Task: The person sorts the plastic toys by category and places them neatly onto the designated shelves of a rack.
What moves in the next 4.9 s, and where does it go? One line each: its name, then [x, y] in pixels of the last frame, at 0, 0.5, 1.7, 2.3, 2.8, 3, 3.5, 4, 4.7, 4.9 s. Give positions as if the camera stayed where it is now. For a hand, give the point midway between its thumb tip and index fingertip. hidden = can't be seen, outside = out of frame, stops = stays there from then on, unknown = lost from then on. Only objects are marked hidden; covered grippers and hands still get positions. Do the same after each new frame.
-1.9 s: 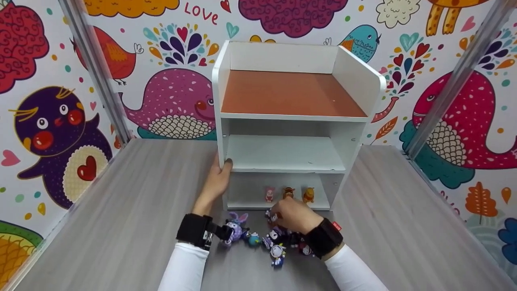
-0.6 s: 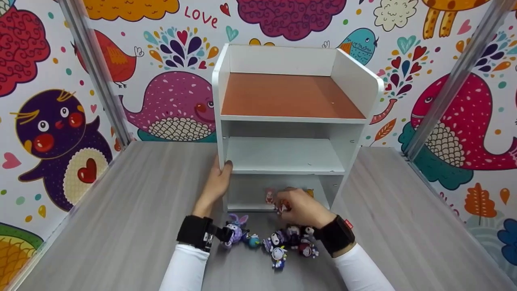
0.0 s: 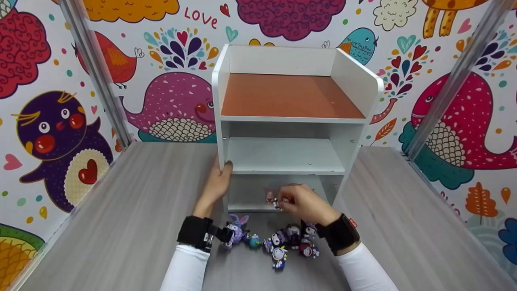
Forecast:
orange-haired figurine: [280, 202] [285, 198] [315, 168] [322, 156] stops
right hand: [279, 209] [280, 203] [312, 167] [322, 156] [321, 155] [321, 155] [321, 155] [324, 155] [321, 182] [311, 195]

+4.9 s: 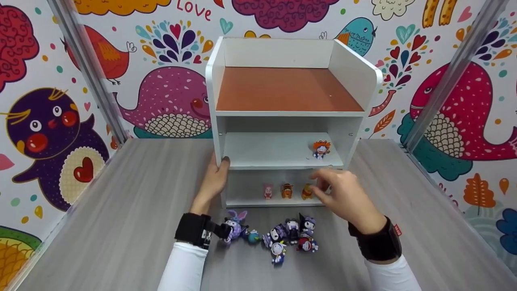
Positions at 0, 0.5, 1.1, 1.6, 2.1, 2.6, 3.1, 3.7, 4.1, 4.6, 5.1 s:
white-haired figurine with yellow horns: [277, 251] [277, 251] [275, 251] [275, 251] [275, 252] [278, 239] [281, 222] [284, 209] [289, 203] [303, 180] [307, 152]
right hand: [309, 190] [282, 248] [276, 260] [277, 260] [278, 258] [280, 247] [276, 231] [277, 217] [281, 208] [298, 183] [301, 155]

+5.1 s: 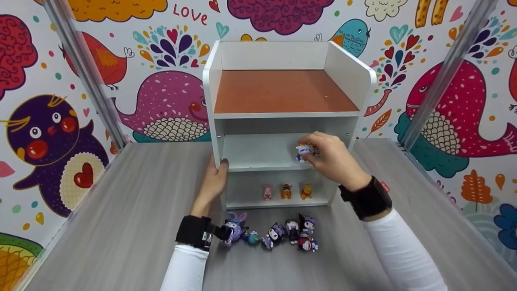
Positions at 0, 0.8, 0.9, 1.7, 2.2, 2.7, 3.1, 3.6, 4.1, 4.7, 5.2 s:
white-haired figurine with yellow horns: [305, 152] [296, 148] stops
teal-haired figurine: [251, 238] [251, 238] [251, 238] [251, 238] [251, 238] [251, 238] [252, 239] [250, 242] [252, 246] [253, 240] [261, 230]
right hand: [299, 155] [295, 148] [294, 149] [295, 151] [294, 154] [257, 227] [253, 246] [256, 250] [256, 251] [256, 246] [258, 238]

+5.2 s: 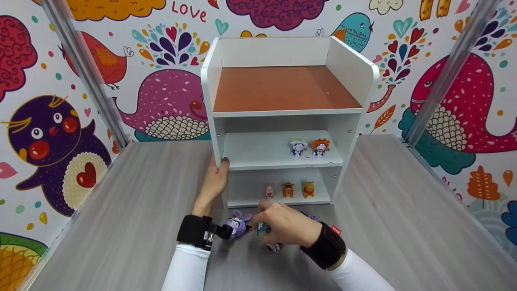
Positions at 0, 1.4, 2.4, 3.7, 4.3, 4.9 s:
teal-haired figurine: [263, 229] [278, 200] [280, 146] [273, 147] stops
right hand: [259, 237] [271, 207] [276, 149] [268, 151] [269, 151] [275, 147]

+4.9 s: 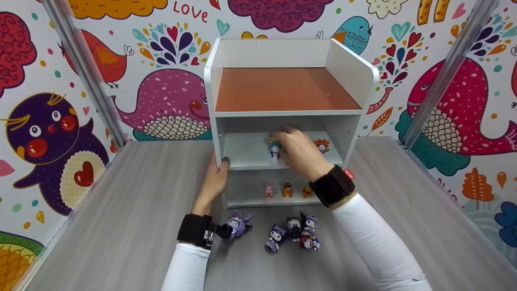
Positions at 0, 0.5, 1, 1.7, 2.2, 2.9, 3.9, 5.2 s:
dark red-haired figurine: [309, 242] [309, 242] [309, 242] [304, 240] [303, 236] [296, 225] [267, 151] [255, 148]
right hand: [275, 147] [299, 206] [307, 250] [310, 246] [311, 245] [287, 232] [261, 158] [254, 152]

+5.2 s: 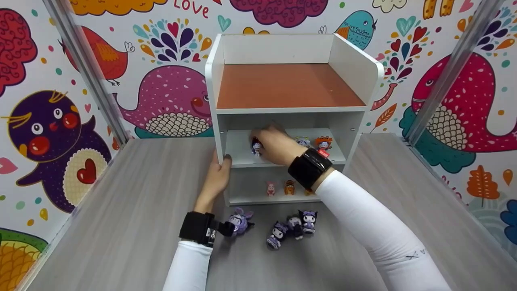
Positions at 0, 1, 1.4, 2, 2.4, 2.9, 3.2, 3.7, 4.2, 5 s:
black and purple Kuromi figurine: [295, 226] [295, 226] [295, 226] [295, 223] [295, 222] [296, 215] [297, 209] [300, 205] [311, 178] [349, 86]
right hand: [256, 149] [306, 196] [296, 220] [296, 232] [296, 230] [294, 222] [294, 216] [289, 213] [303, 182] [343, 88]

